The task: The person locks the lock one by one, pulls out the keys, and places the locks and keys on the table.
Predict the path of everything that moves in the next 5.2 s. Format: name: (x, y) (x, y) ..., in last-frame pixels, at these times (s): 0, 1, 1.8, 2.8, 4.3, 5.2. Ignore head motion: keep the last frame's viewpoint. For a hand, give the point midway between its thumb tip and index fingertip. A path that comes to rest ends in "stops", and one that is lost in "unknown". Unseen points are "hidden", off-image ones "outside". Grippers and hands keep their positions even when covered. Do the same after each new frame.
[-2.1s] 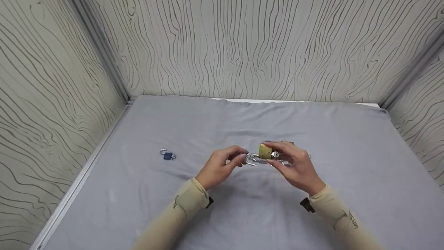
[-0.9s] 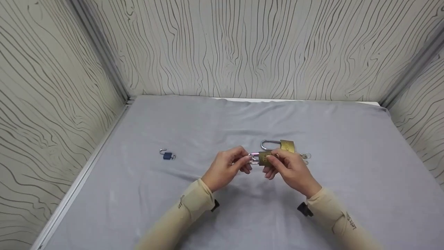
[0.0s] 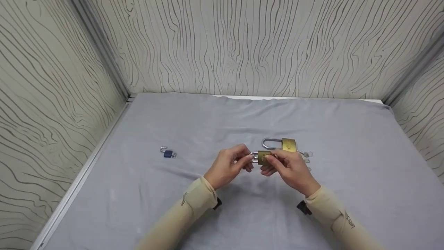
medium brass padlock: (262, 158) (253, 153) (257, 159) (264, 161) (263, 170) hidden
silver key of the brass padlock: hidden (277, 158) (277, 168) hidden hidden (277, 169)
left hand: (258, 166) (249, 160) (253, 165) (261, 168) (253, 170) (176, 158)
right hand: (269, 165) (284, 163) (279, 174) (271, 169) (268, 172) (215, 160)

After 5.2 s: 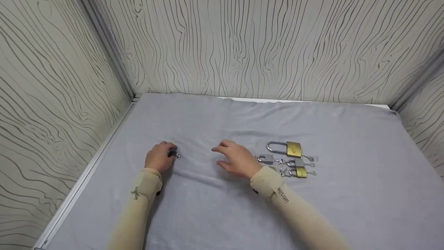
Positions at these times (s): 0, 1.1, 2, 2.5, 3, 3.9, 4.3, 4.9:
small blue padlock: (172, 153) (214, 147) (247, 155) (258, 159) (260, 160) stops
small silver key of the blue padlock: (178, 156) (219, 146) hidden hidden (268, 161) stops
left hand: (180, 159) (219, 153) (244, 158) (255, 159) (257, 163) (256, 166) stops
right hand: (219, 162) (219, 153) (253, 159) (263, 163) (263, 167) stops

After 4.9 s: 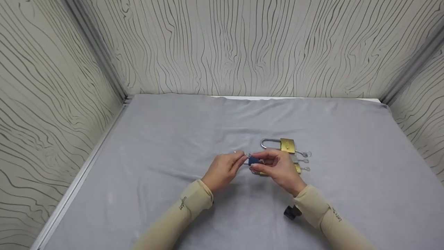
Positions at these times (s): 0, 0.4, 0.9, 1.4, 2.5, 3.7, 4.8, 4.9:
small blue padlock: (253, 161) (252, 162) (252, 163) (251, 160) (249, 160) (241, 157) stops
small silver key of the blue padlock: (262, 162) (261, 162) (260, 163) hidden hidden (253, 158) (245, 169) (245, 169)

